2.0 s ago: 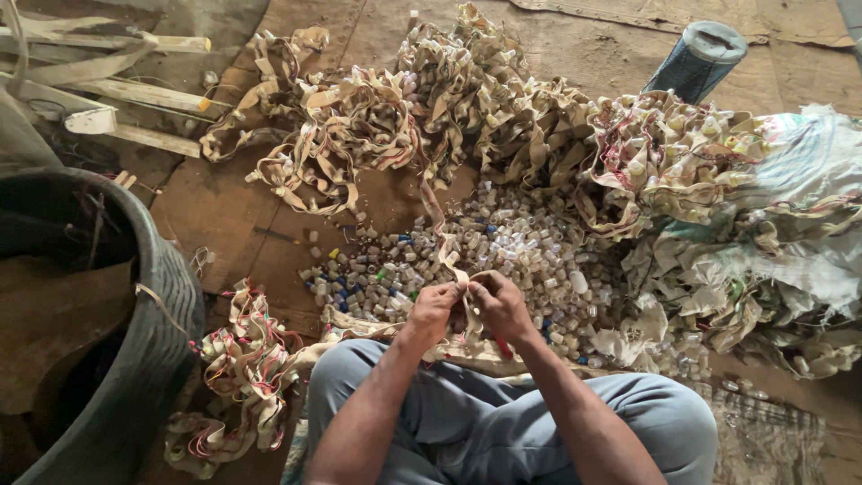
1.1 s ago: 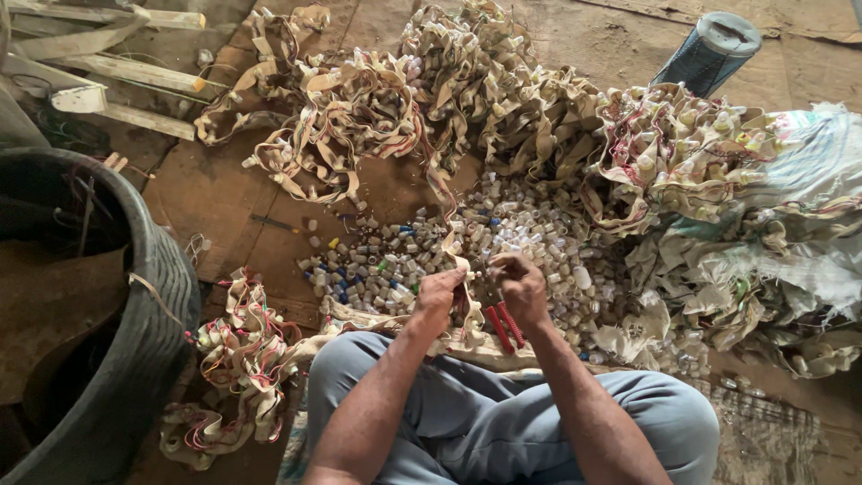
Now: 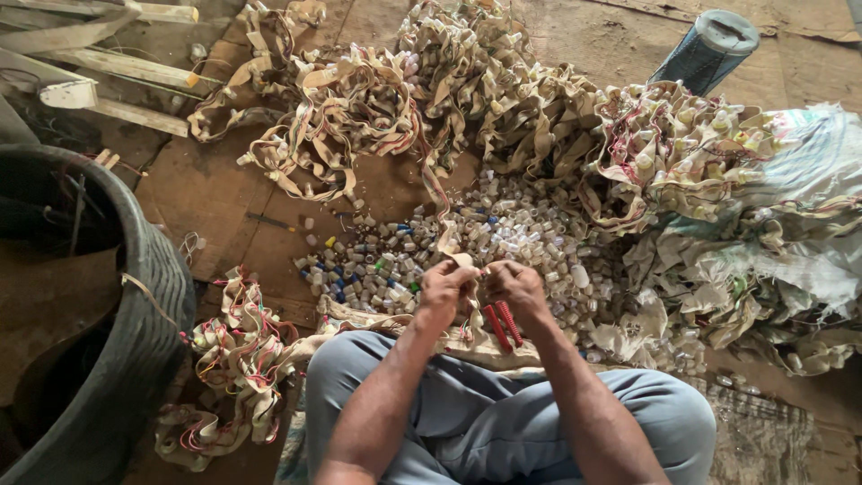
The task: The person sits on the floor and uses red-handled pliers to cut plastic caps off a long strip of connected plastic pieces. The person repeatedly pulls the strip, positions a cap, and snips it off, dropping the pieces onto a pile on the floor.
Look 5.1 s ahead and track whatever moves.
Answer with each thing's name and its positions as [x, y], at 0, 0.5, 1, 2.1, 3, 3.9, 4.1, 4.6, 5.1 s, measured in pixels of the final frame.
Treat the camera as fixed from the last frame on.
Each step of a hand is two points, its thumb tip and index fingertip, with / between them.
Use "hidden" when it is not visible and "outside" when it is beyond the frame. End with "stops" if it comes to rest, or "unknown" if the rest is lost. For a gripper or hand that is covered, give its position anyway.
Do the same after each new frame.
red-handled pliers: [496, 315] [490, 304] [479, 309] [475, 301] [499, 327] stops
long beige strip with plastic caps and wires: [459, 261] [437, 254] [425, 247] [432, 251] [473, 275] [478, 280] [483, 279] [484, 272] [478, 260]
left hand: [470, 268]/[468, 264] [448, 261]/[448, 257] [438, 250]/[436, 246] [446, 257]/[445, 250] [471, 301]/[478, 295] [475, 279]/[482, 276] [477, 278]/[484, 271] [477, 274]/[484, 268] [478, 266]/[484, 258]
right hand: [496, 265]/[487, 272] [492, 317]/[506, 331] [483, 324]/[484, 316] [476, 318]/[479, 311] [505, 273]/[500, 268] [493, 279]/[491, 277] [496, 283]/[490, 270] [498, 284]/[496, 274] [510, 256]/[509, 250]

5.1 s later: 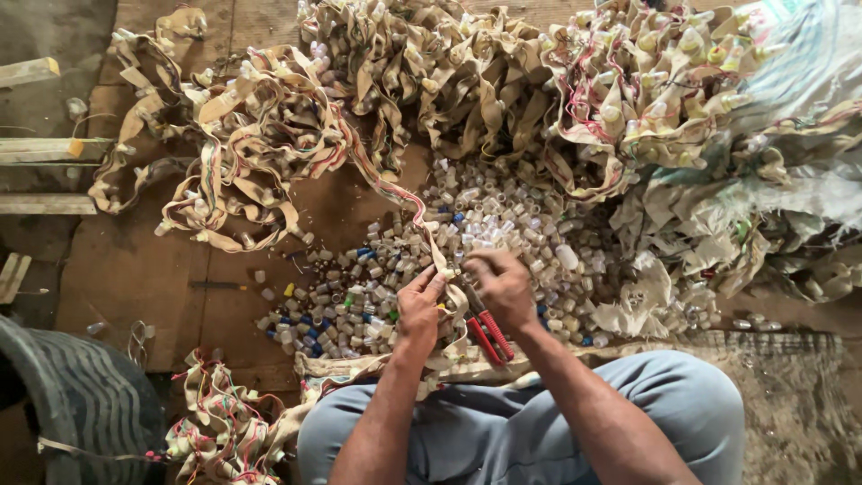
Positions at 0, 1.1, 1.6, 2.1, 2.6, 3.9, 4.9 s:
red-handled pliers: [481, 321] [475, 338] [457, 296] [447, 299] [449, 293] [447, 281] [436, 291]
long beige strip with plastic caps and wires: [442, 267] [412, 263] [388, 257] [390, 255] [387, 256] [400, 261] [400, 253]
left hand: [442, 274]/[447, 262] [415, 264]/[417, 259] [387, 256]/[390, 248] [386, 256]/[393, 252] [383, 256]/[391, 252] [388, 264]/[399, 253] [400, 257]/[401, 248]
right hand: [472, 261]/[469, 254] [461, 324]/[479, 303] [460, 316]/[455, 309] [455, 319]/[464, 308] [455, 321]/[461, 312] [463, 298]/[461, 289] [441, 320]/[432, 314]

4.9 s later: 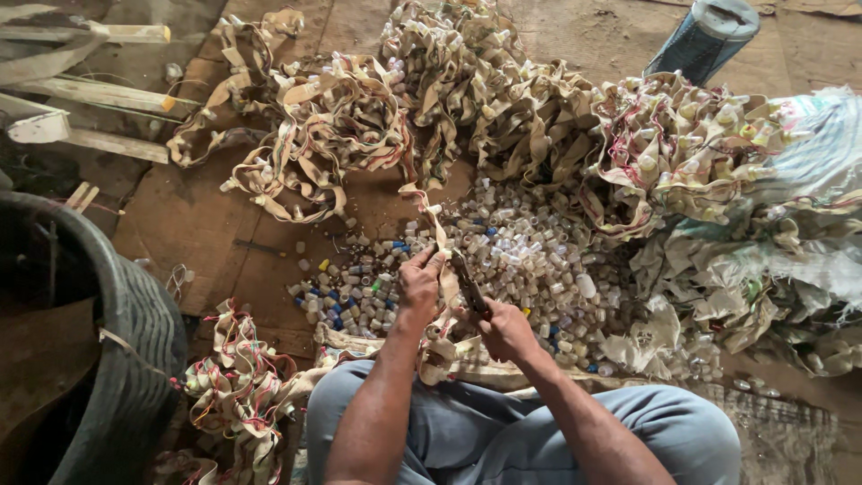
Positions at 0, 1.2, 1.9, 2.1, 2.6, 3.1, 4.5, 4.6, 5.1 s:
red-handled pliers: [471, 292] [492, 284] [477, 288] [474, 293] [470, 301] [470, 298] [492, 286] [491, 283] [497, 276]
long beige strip with plastic caps and wires: [443, 252] [442, 255] [438, 253] [440, 254] [442, 256] [438, 253] [426, 251] stops
left hand: [443, 255]/[444, 247] [439, 255]/[439, 249] [435, 256]/[437, 250] [436, 253]/[441, 249] [434, 252]/[440, 249] [439, 253]/[432, 248] [427, 250]/[430, 248] stops
right hand: [471, 320]/[463, 313] [510, 302]/[514, 272] [483, 303]/[489, 287] [478, 304]/[482, 316] [463, 315]/[468, 334] [480, 318]/[462, 300] [494, 296]/[485, 314] [483, 300]/[479, 312] [487, 307]/[480, 287]

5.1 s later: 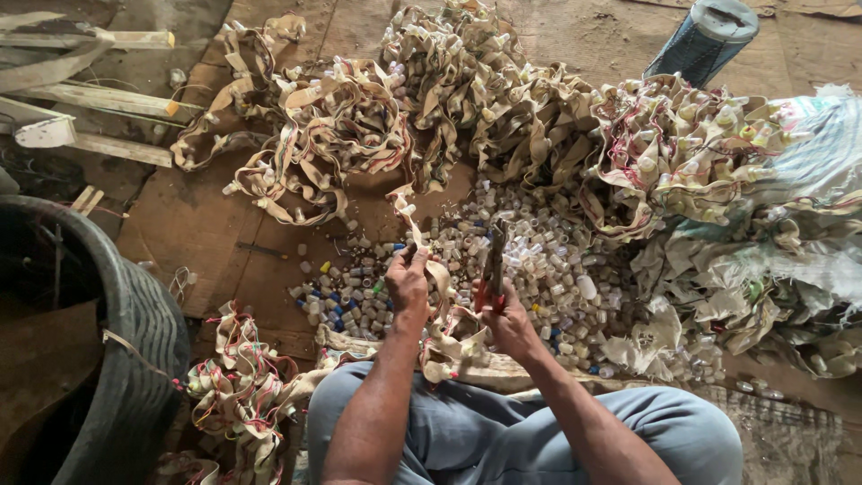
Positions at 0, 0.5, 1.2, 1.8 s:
red-handled pliers: [493, 275] [474, 290] [475, 296] [470, 303]
right hand: [484, 306]/[476, 287] [489, 319]/[483, 304] [478, 310]/[490, 302] [466, 324]/[480, 328]

